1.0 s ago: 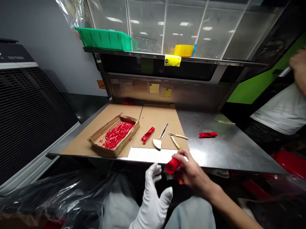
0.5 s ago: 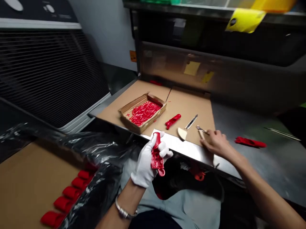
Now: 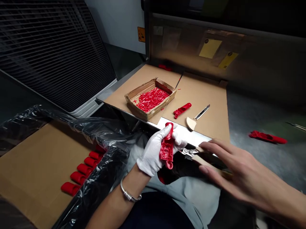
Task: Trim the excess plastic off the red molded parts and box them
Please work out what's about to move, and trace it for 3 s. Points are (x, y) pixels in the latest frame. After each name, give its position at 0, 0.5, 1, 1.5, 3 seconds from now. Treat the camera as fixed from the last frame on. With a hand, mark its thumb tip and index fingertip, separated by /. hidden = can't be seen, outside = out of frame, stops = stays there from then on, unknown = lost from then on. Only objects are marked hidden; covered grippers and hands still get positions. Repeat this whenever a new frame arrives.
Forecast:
red molded plastic part: (167, 146) (169, 152) (170, 153) (170, 156) (160, 133)
cutting pliers with cream handles: (200, 158) (188, 162) (186, 162) (186, 162) (174, 131)
left hand: (172, 126)/(175, 128) (178, 132)/(175, 124) (182, 134)/(179, 130) (188, 140)/(182, 142) (170, 114)/(167, 117)
right hand: (204, 168)/(198, 151) (187, 168)/(186, 154) (187, 169)/(187, 153) (193, 164)/(189, 153) (176, 138)/(181, 132)

